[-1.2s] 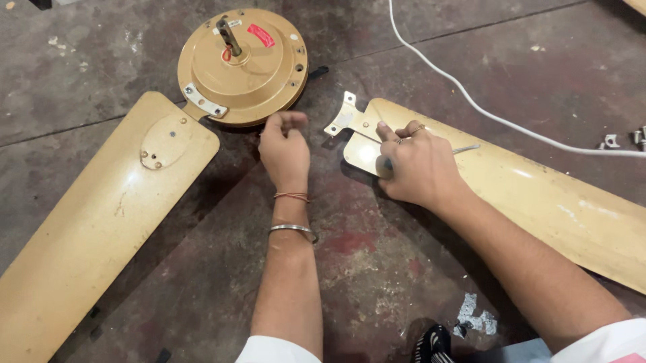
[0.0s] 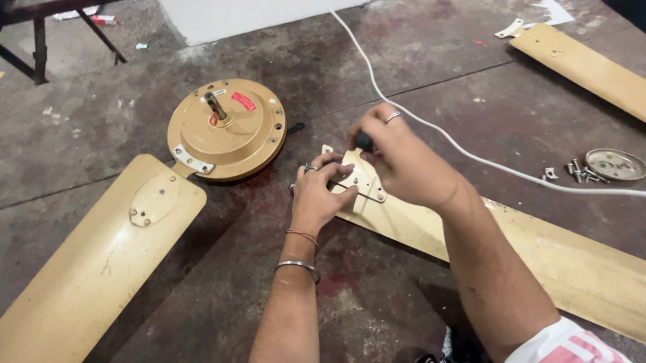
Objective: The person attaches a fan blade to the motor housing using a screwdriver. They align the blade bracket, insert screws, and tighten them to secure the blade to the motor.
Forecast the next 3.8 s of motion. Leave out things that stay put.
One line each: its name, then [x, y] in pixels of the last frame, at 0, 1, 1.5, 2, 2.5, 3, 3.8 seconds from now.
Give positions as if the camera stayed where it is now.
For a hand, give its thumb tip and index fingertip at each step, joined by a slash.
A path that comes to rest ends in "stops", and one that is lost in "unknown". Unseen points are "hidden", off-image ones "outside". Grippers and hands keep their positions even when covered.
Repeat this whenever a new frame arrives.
black-handled screwdriver: [362, 146] [368, 132] [366, 133] [360, 140] [372, 138] [372, 135] [368, 145]
left hand: [356, 190]/[350, 170] [365, 198]/[347, 173] stops
right hand: [369, 156]/[352, 136] [378, 136]/[364, 88] [379, 138]/[358, 91] [355, 144]/[357, 102] [355, 138]/[367, 94] [364, 128]/[366, 101] [368, 124]/[361, 110]

